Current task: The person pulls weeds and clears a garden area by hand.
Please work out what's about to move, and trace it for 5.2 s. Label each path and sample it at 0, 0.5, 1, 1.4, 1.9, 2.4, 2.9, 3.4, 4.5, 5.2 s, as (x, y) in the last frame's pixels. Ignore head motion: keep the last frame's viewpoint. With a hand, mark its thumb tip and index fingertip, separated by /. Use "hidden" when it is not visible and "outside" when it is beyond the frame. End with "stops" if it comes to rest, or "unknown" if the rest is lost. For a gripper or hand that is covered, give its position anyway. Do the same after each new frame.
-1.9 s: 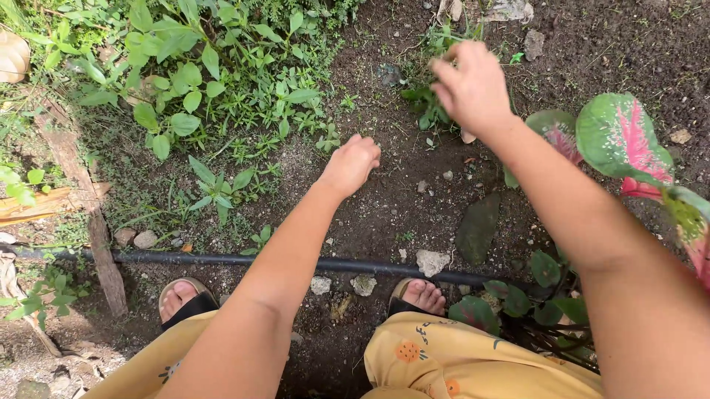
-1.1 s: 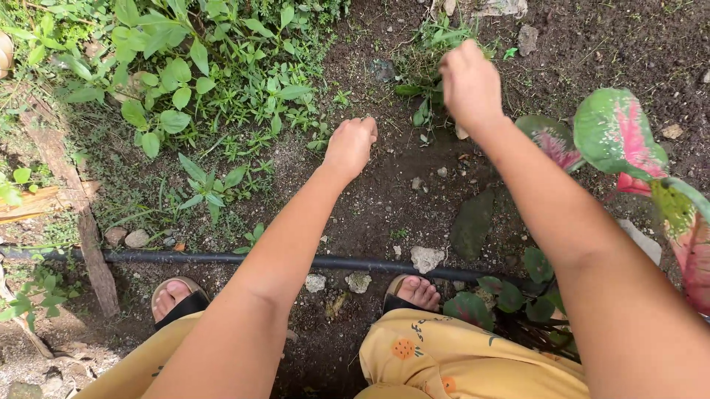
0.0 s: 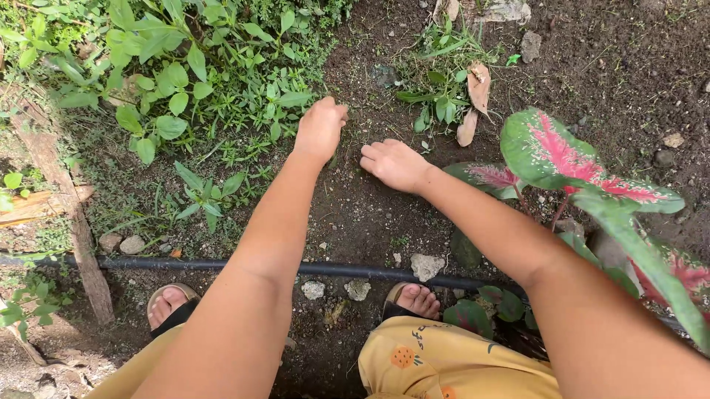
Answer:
left hand: (338, 122)/(340, 118) (328, 135)/(312, 124) (311, 131)/(312, 134) (351, 118)/(346, 103) (334, 107)/(329, 105) (363, 140)/(367, 111) (375, 109)/(376, 106) (357, 157)/(357, 140) (411, 164)/(418, 135) (408, 134)/(407, 124)
right hand: (376, 171)/(371, 166) (374, 108)/(370, 94) (452, 34)/(448, 37) (392, 103)/(392, 98) (392, 95)/(387, 88) (450, 64)/(447, 56) (418, 110)/(413, 103) (391, 156)/(390, 148) (452, 95)/(447, 81) (406, 186)/(412, 170)

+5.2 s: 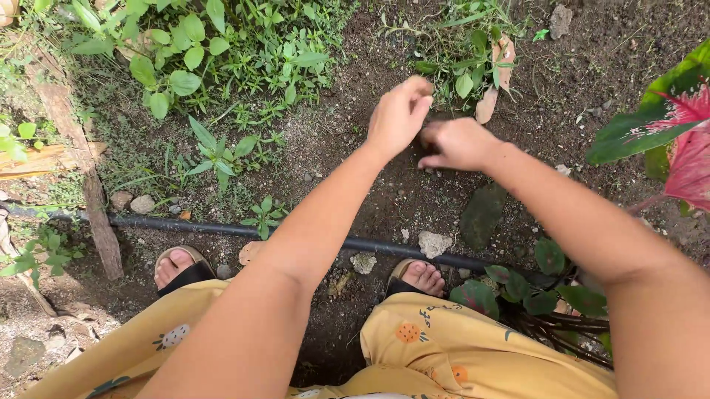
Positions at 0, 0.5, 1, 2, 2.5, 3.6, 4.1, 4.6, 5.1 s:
dry tan leaf: (251, 253) (251, 253) (251, 253) (251, 253) (251, 253) (251, 253) (254, 265) (249, 256) (291, 164)
left hand: (430, 110)/(430, 99) (303, 129)/(304, 117) (246, 225)/(243, 213) (267, 240)/(258, 211) (248, 165)/(241, 162) (317, 154)/(308, 147) (248, 258)/(247, 254) (252, 259)/(248, 230) (291, 133)/(286, 128)
right hand: (424, 166)/(431, 149) (417, 59)/(419, 58) (273, 222)/(264, 211) (282, 189)/(278, 187) (309, 209)/(303, 206) unknown

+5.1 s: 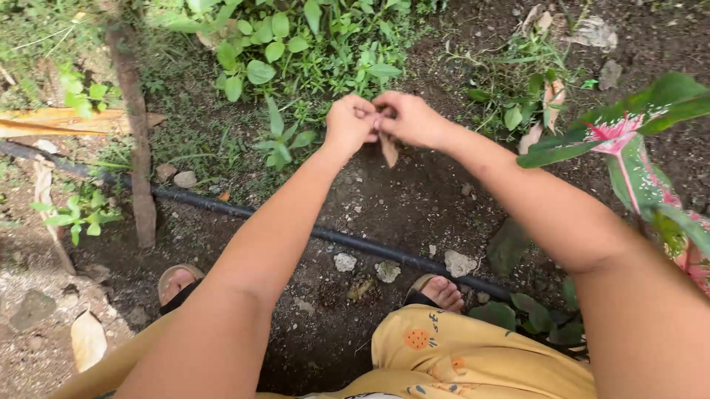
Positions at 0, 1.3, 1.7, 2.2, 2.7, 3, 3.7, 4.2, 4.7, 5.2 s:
weed with long pointed leaves: (282, 137) (264, 146) (249, 115) (167, 48) (217, 147) (214, 92) (256, 158) (309, 94) (278, 162) (304, 108)
dry tan leaf: (388, 149) (555, 31) stops
thin grass tuft: (203, 155) (203, 155) (203, 155) (211, 160) (194, 152) (183, 83) (243, 116) (311, 138) (274, 90) (307, 126)
left hand: (380, 119)/(375, 113) (258, 161)/(252, 149) (188, 130)/(184, 124) (246, 160)/(243, 154) (229, 152)/(229, 149) (232, 90)/(232, 87) (284, 108)/(282, 110) (326, 170)/(329, 143) (310, 96)/(304, 92) (328, 139)/(321, 121)
right hand: (379, 131)/(375, 111) (294, 166)/(295, 154) (305, 155)/(310, 151) (298, 64)/(305, 67) (283, 163)/(283, 145) (295, 124)/(300, 123) (337, 155)/(339, 136) (362, 104)/(365, 99) (344, 157)/(343, 142) (382, 108)/(381, 103)

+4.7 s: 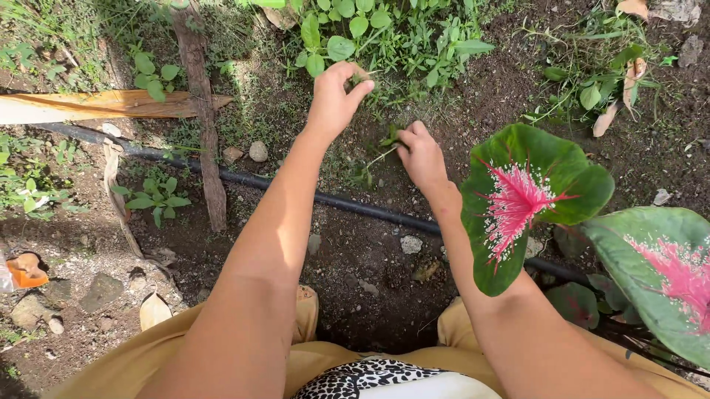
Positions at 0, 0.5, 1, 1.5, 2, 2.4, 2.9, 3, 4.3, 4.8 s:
weed with long pointed leaves: (379, 153) (443, 91) (380, 141) (400, 182) (406, 144) outside outside outside hidden hidden
thin grass tuft: (362, 78) (378, 117) (337, 91) (376, 100) (327, 69) (522, 16) (658, 34) hidden hidden hidden
left hand: (372, 85)/(365, 82) (380, 131)/(373, 112) (349, 90)/(342, 88) (380, 102)/(378, 97) (322, 45)/(323, 46) (554, 18)/(542, 11) (646, 59)/(645, 30) (588, 40)/(573, 33) (340, 145)/(333, 145) (342, 198)/(331, 169)
right hand: (399, 149)/(399, 133) (441, 97)/(441, 92) (405, 127)/(403, 124) (411, 171)/(417, 157) (425, 122)/(423, 122) (629, 44)/(638, 46) (691, 27)/(706, 12) (654, 11)/(665, 9) (357, 145)/(359, 146) (353, 173)/(353, 168)

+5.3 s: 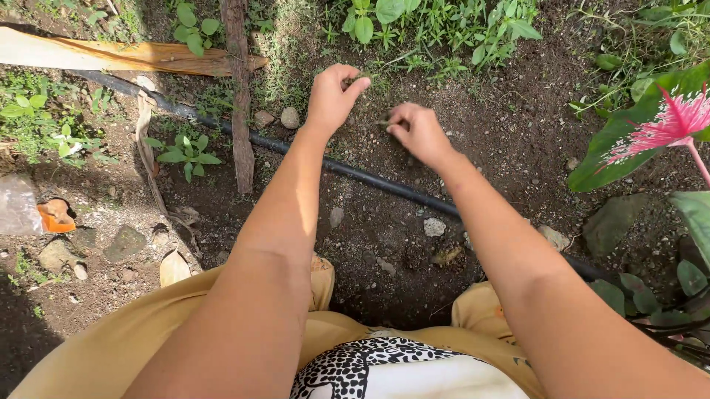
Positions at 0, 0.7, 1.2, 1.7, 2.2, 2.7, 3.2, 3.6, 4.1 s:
small orange leaf scrap: hidden (316, 126) (327, 103) (349, 83) (379, 58) (379, 58) (379, 58) (379, 58) (411, 75)
left hand: (366, 85)/(358, 78) (308, 118)/(291, 89) (302, 78)/(300, 76) (333, 15)/(340, 13) (353, 98)/(337, 74) (373, 72)/(364, 53) (374, 64)/(373, 60) (359, 91)/(333, 60) (408, 83)/(403, 81)
right hand: (390, 127)/(391, 125) (337, 134)/(338, 133) (338, 129)/(334, 120) (338, 149)/(321, 129) (409, 96)/(407, 90) (392, 101)/(386, 93) (451, 53)/(455, 53) (395, 108)/(392, 97) (557, 42)/(561, 38)

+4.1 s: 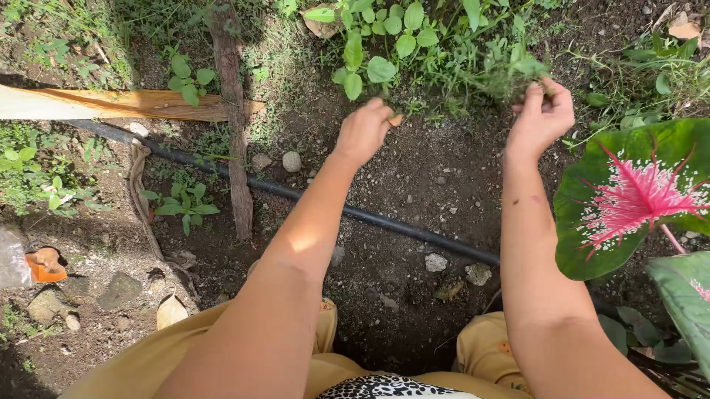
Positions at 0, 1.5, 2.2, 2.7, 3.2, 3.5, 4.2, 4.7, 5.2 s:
small orange leaf scrap: (395, 120) hidden (474, 59) hidden hidden hidden hidden hidden hidden
bushy clump of green weeds: (499, 69) (509, 69) (524, 50) outside (699, 80) stops
left hand: (393, 119)/(387, 117) (471, 81)/(461, 78) (458, 86)/(454, 74) outside (595, 97)/(592, 74) (382, 168)/(370, 154) (343, 172)/(337, 173) (340, 178)/(338, 179) (332, 165)/(331, 157)
right hand: (530, 84)/(534, 80) (499, 102)/(530, 79) (531, 83)/(533, 77) outside outside (457, 114)/(461, 95) (362, 173)/(357, 165) (363, 203)/(357, 196) (422, 145)/(416, 141)

